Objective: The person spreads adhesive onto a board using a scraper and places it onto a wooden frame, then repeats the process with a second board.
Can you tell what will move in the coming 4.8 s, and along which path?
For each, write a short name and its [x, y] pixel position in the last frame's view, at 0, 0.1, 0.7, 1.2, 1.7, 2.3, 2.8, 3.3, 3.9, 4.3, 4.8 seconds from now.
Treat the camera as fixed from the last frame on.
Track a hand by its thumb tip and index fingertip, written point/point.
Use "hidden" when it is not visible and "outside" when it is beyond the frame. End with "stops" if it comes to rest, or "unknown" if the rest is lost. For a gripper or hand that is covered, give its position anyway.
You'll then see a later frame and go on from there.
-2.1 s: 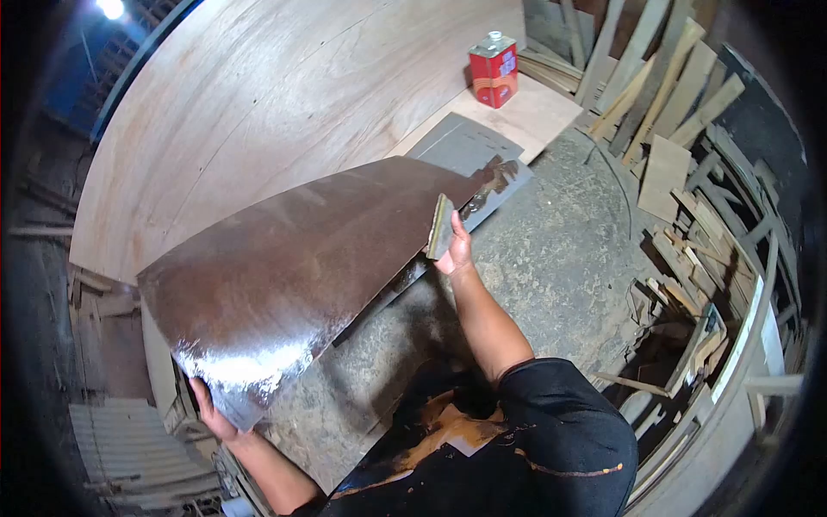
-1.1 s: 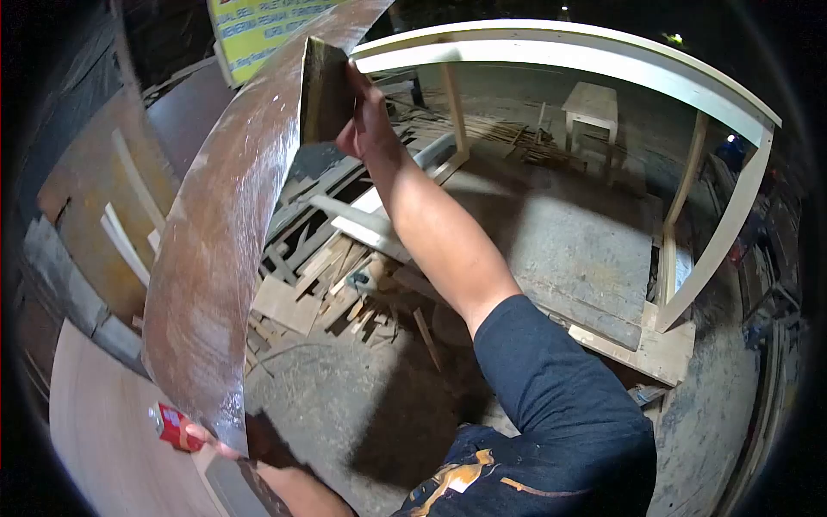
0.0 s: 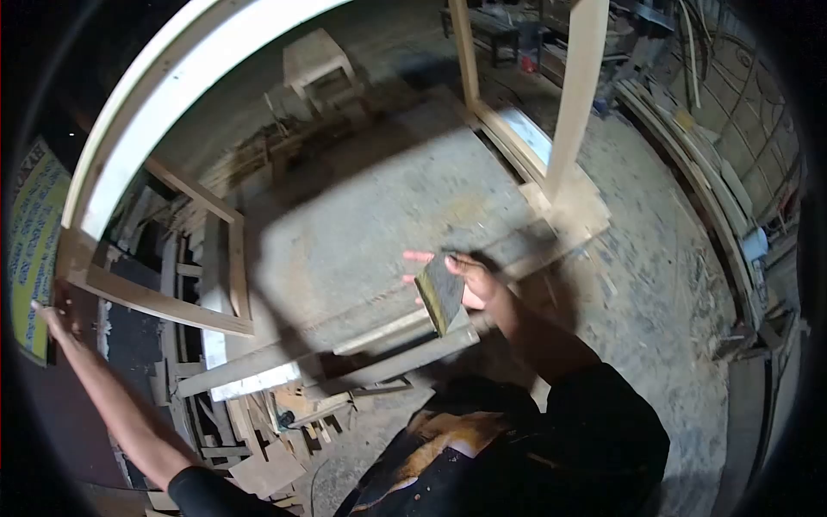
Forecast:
flat gray glue scraper: [441, 292] [447, 301] [332, 473] outside outside [691, 500] [712, 491] [685, 510] outside outside outside
left hand: [39, 302]/[49, 284] [43, 312]/[54, 289] outside outside [646, 464]/[640, 462] [684, 388]/[686, 383] [702, 401]/[703, 397] [702, 415]/[702, 413] [666, 484]/[663, 484] outside/[614, 516] outside
right hand: [447, 260]/[412, 263] [453, 270]/[422, 271] [324, 466]/[319, 468] outside outside [691, 507]/[690, 503] [712, 497]/[709, 496] [684, 514]/[682, 516] outside outside outside

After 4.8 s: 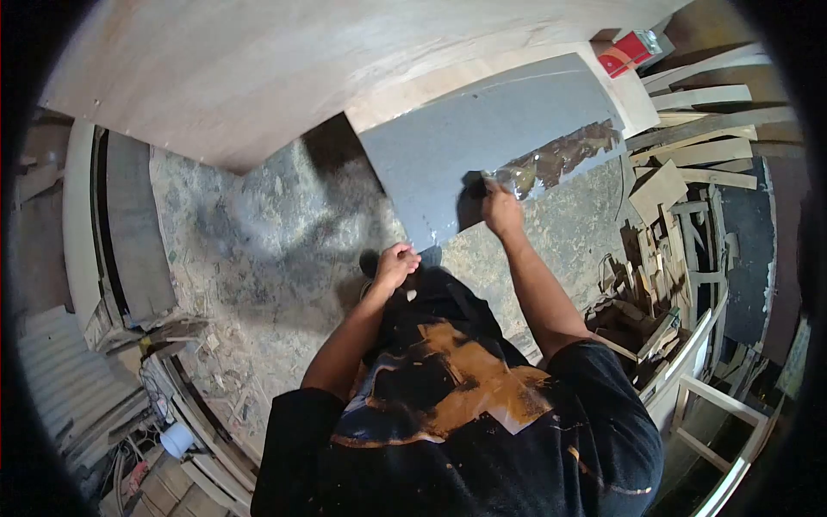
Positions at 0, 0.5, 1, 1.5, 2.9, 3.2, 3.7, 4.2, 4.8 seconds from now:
flat gray glue scraper: [492, 186] [417, 191] [444, 207] [391, 170] [448, 203] [454, 214] [454, 210] [469, 153] [472, 155]
left hand: [413, 250]/[414, 248] [405, 260]/[411, 256] [400, 263]/[409, 256] [405, 268]/[414, 253] [405, 250]/[412, 250] stops
right hand: [490, 198]/[488, 178] [425, 200]/[415, 186] [453, 213]/[458, 202] [407, 182]/[393, 166] [470, 207]/[450, 198] [471, 215]/[450, 210] [471, 217]/[454, 215] [486, 168]/[467, 157] [490, 163]/[474, 162]

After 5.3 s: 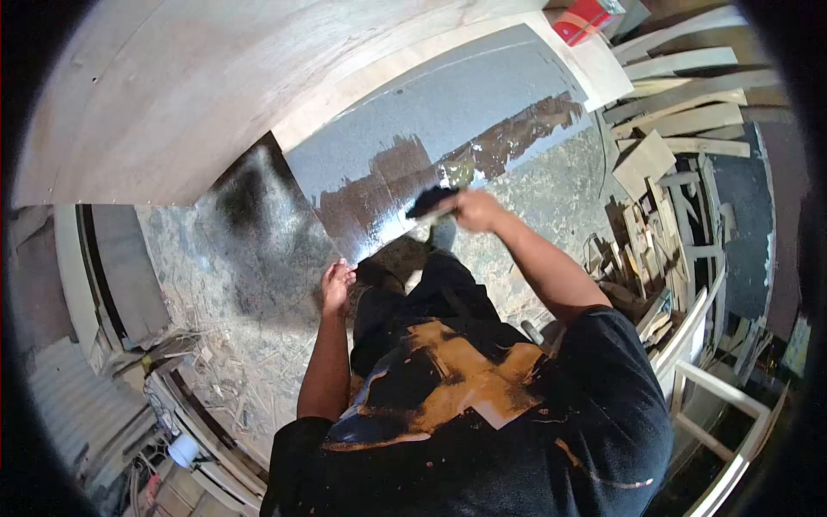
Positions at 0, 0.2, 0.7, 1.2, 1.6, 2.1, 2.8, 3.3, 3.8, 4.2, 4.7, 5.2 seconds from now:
flat gray glue scraper: [437, 209] [426, 142] [430, 138] [481, 182] [448, 144] [478, 132] [489, 112] [510, 94] [529, 155] [483, 99] [525, 90] [560, 144]
gray laminate sheet partly coated with glue: [433, 140] [433, 127] [439, 122] [442, 124] [448, 120] [450, 122] [451, 123] [458, 118] [455, 117] stops
left hand: [342, 261]/[345, 261] [341, 260]/[347, 264] [338, 261]/[345, 263] [341, 260]/[347, 263] [341, 264]/[344, 268] [338, 261]/[345, 265] [340, 261]/[344, 266] [340, 260]/[342, 266] [338, 263]/[340, 265] [338, 263]/[342, 269] [330, 265]/[334, 268] [309, 252]/[312, 254]
right hand: [453, 214]/[436, 212] [445, 153]/[427, 141] [447, 143]/[432, 138] [493, 184]/[481, 177] [465, 154]/[446, 143] [492, 139]/[474, 131] [506, 125]/[486, 111] [517, 101]/[505, 94] [548, 160]/[532, 155] [491, 119]/[478, 103] [543, 101]/[534, 90] [570, 140]/[566, 139]

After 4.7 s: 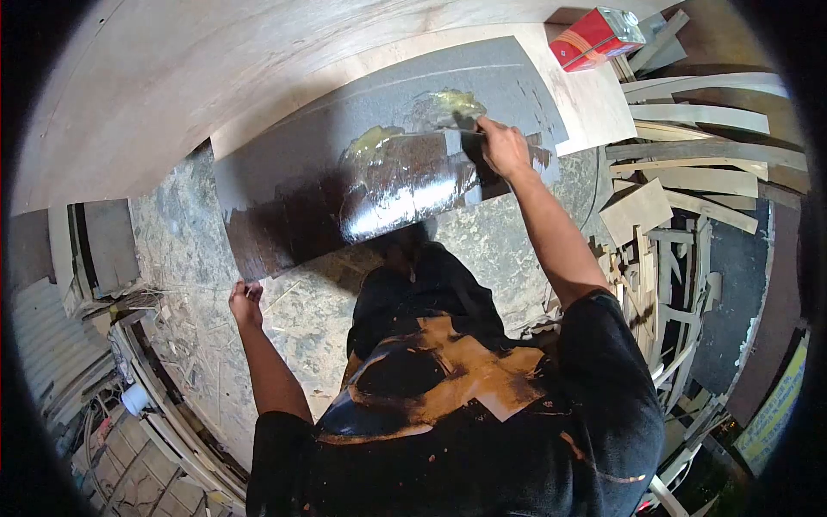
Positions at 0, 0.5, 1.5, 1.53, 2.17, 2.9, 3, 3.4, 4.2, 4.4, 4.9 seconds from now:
flat gray glue scraper: [468, 125] [503, 195] [459, 125] [457, 129] [475, 116] [483, 155] [503, 156] [514, 122] [539, 124] [529, 126] [540, 140]
left hand: [241, 280]/[245, 282] [224, 265]/[228, 266] [246, 267]/[247, 266] [246, 268]/[248, 267] [233, 274]/[233, 277] [227, 267]/[228, 268] stops
right hand: [488, 141]/[480, 126] [515, 193]/[515, 189] [475, 136]/[460, 124] [473, 140]/[458, 128] [495, 132]/[481, 118] [501, 165]/[483, 161] [518, 161]/[501, 162] [527, 142]/[513, 123] [561, 135]/[542, 132] [549, 134]/[530, 129] [547, 155]/[541, 142]

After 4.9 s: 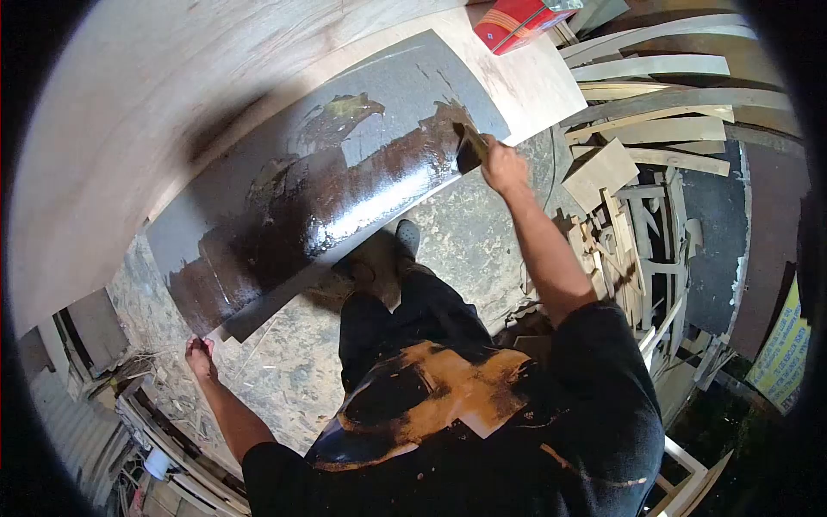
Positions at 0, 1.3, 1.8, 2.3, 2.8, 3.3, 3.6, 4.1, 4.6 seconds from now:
flat gray glue scraper: [474, 143] [485, 144] [388, 99] [290, 198] [464, 188] [581, 260] [572, 315] [531, 495] [587, 488]
gray laminate sheet partly coated with glue: [323, 174] [322, 165] [319, 164] [317, 161] [310, 229] [407, 316] [411, 357] [513, 460] [562, 444]
left hand: [194, 335]/[197, 339] [194, 333]/[198, 333] [197, 336]/[198, 337] [178, 351]/[184, 342] [192, 422]/[205, 384] [305, 503]/[310, 464] [299, 486]/[320, 454] [446, 493]/[491, 471] [486, 404]/[509, 382]
right hand: [484, 160]/[476, 145] [482, 148]/[498, 147] [396, 102]/[404, 96] [306, 221]/[287, 197] [482, 195]/[478, 183] [596, 265]/[591, 252] [582, 319]/[577, 306] [546, 486]/[537, 494] [589, 487]/[591, 493]

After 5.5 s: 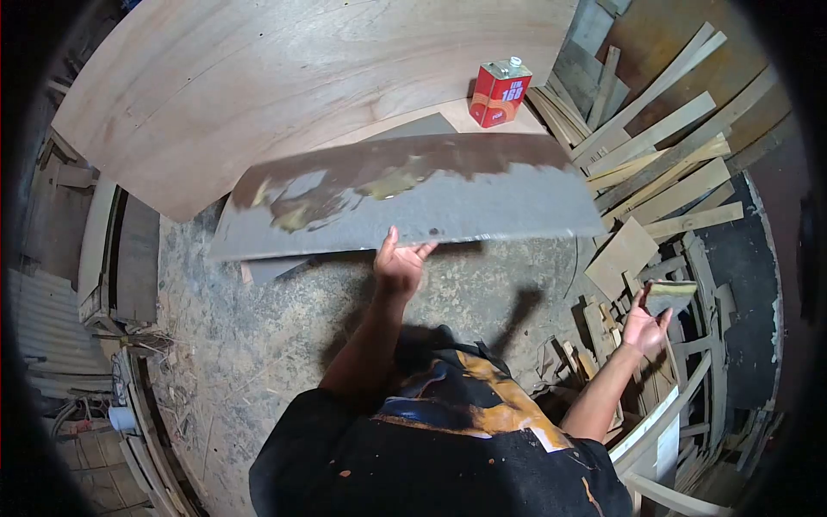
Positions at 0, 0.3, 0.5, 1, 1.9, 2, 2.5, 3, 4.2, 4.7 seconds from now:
flat gray glue scraper: [668, 297] [628, 270] [580, 244] [311, 232] [243, 227] [246, 238] [236, 243] [247, 259] [238, 264] [242, 287]
gray laminate sheet partly coated with glue: [401, 191] [366, 187] [356, 192] [330, 200] [290, 204] [290, 204] [289, 204] [305, 206] stops
left hand: [390, 230]/[407, 220] [370, 201]/[378, 203] [389, 211]/[398, 215] [263, 292]/[266, 292] [250, 290]/[252, 289] [250, 288]/[251, 287] [251, 290]/[252, 289] [254, 309]/[256, 307] [252, 321]/[255, 318] [249, 313]/[251, 310]
right hand: [671, 309]/[669, 286] [638, 282]/[634, 267] [594, 251]/[587, 241] [315, 233]/[318, 223] [248, 227]/[243, 223] [254, 238]/[247, 239] [241, 236]/[237, 238] [255, 259]/[248, 259] [250, 269]/[239, 262] [251, 294]/[239, 285]

